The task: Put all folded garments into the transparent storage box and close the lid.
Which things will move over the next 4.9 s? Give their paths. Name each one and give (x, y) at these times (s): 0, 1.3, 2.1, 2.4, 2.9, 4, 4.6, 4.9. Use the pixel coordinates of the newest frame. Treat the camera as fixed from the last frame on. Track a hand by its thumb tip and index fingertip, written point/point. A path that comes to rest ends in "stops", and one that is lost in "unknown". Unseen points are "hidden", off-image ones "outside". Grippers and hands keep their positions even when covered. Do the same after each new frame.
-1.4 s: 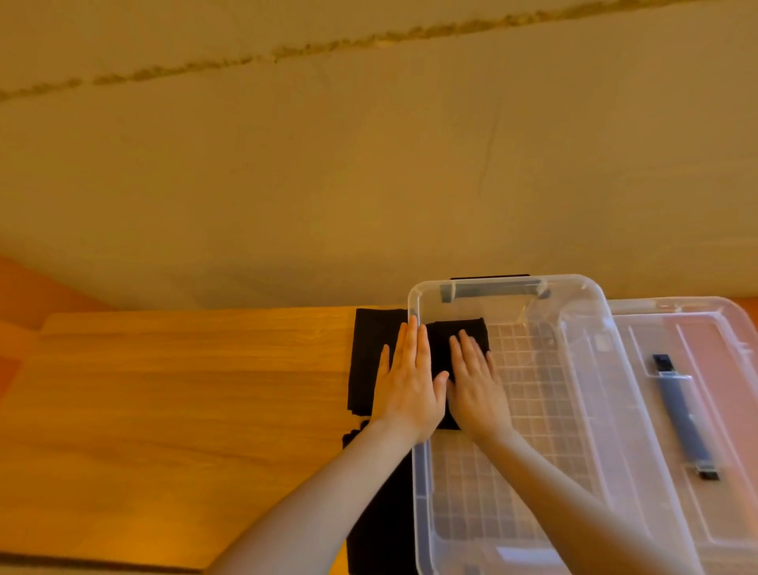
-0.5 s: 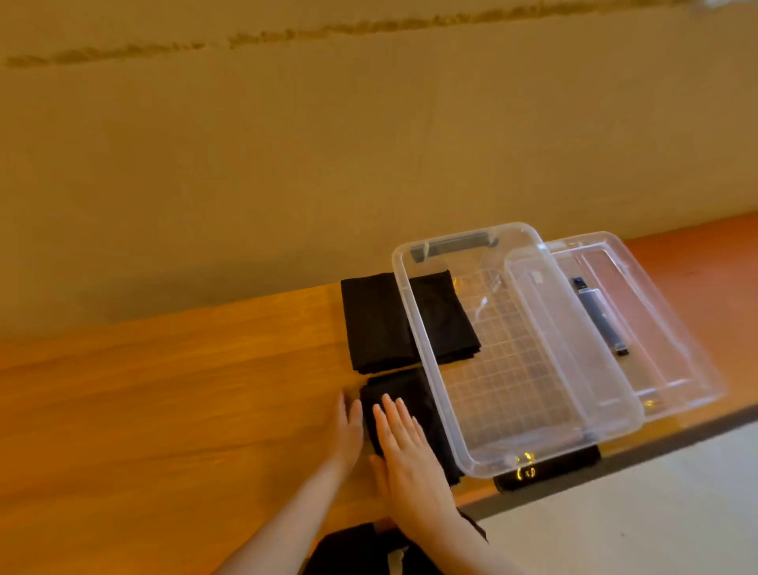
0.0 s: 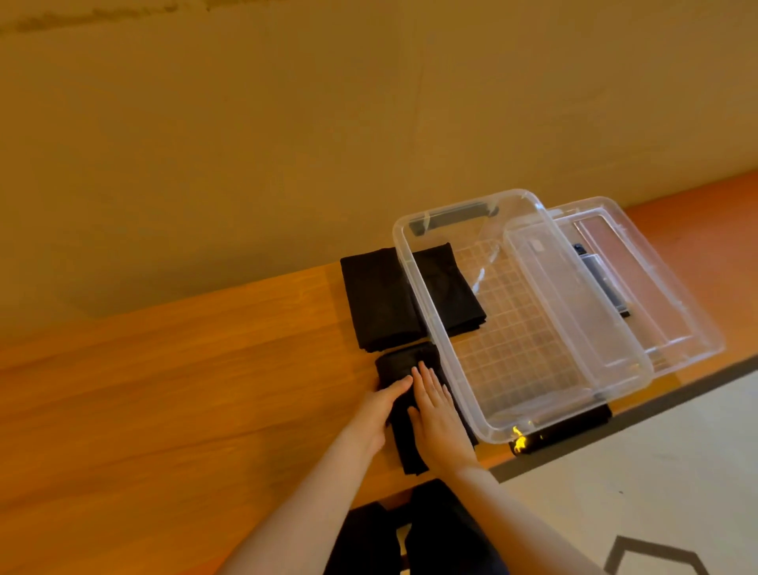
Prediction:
folded black garment: (411, 403) (505, 259) (472, 279) (457, 285) stops
folded black garment: (381, 299) (381, 299) (381, 299) (381, 299) (381, 299) (376, 288) (389, 231) (545, 219)
left hand: (416, 380)/(414, 375) (482, 223)/(476, 231) (470, 271)/(447, 244) (466, 273)/(445, 241) (414, 252)/(388, 231) (373, 262)/(376, 269) (380, 194)/(354, 200) (490, 168)/(494, 192)
right hand: (407, 399)/(417, 362) (530, 263)/(485, 255) (480, 274)/(482, 239) (497, 279)/(471, 262) (471, 244)/(461, 215) (367, 288)/(371, 257) (387, 241)/(413, 193) (553, 242)/(498, 237)

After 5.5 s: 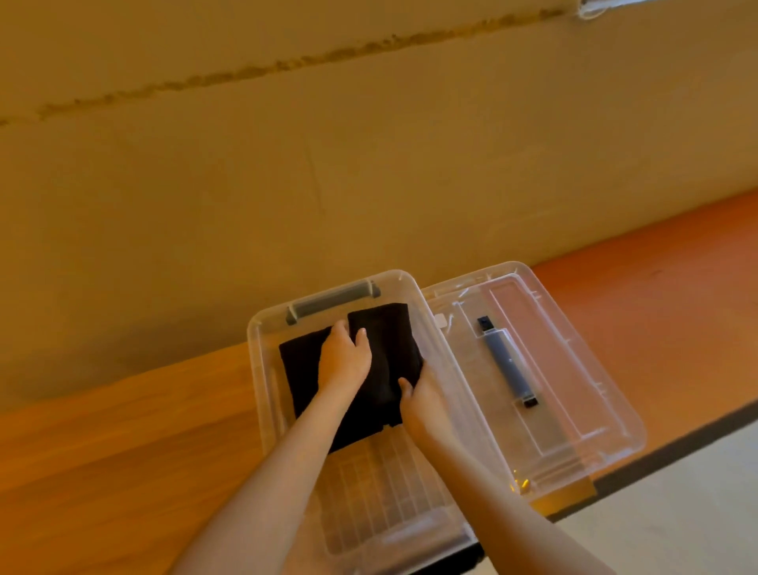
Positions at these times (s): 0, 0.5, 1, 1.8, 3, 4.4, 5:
folded black garment: (386, 359) (237, 395) stops
transparent storage box: (377, 433) (377, 433) (377, 433) (377, 433) (278, 405) (273, 446) (288, 426)
transparent lid with black handle: (507, 362) (507, 362) (507, 362) (507, 362) (507, 362) (561, 281) (351, 336)
left hand: (359, 324)/(344, 319) (350, 368)/(328, 333) (351, 369)/(334, 333) (286, 348)/(270, 304) (256, 511)/(183, 487) (460, 377)/(395, 313) (172, 414)/(162, 398)
right hand: (400, 375)/(420, 352) (352, 367)/(366, 332) (358, 352)/(370, 332) (388, 346)/(412, 307) (334, 479)/(342, 435) outside (505, 147)/(487, 183)

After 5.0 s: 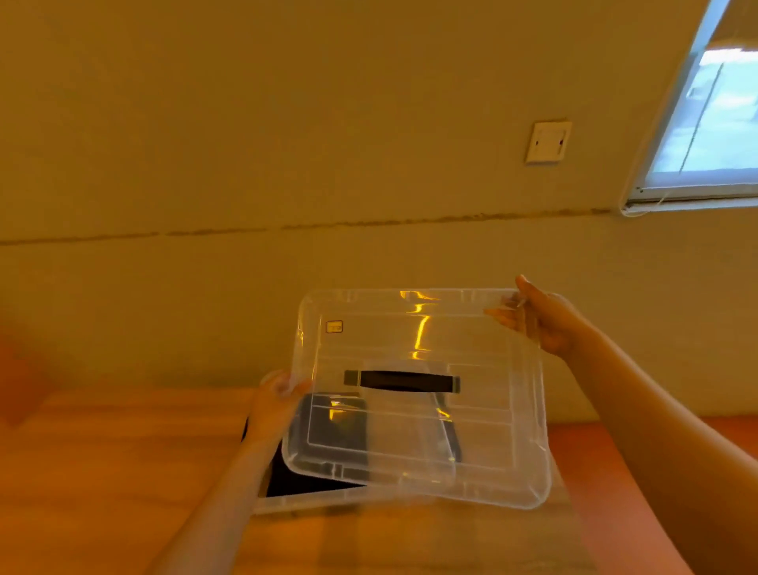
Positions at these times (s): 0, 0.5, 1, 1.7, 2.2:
transparent lid with black handle: (412, 385) (350, 411) (354, 425) stops
left hand: (311, 379)/(306, 371) (252, 420)/(253, 424) (261, 418)/(246, 417) (259, 433)/(240, 436) (257, 431)/(252, 441)
right hand: (515, 278)/(505, 295) (417, 374)/(417, 370) (425, 393)/(427, 382) (425, 408)/(436, 415) (426, 405)/(434, 414)

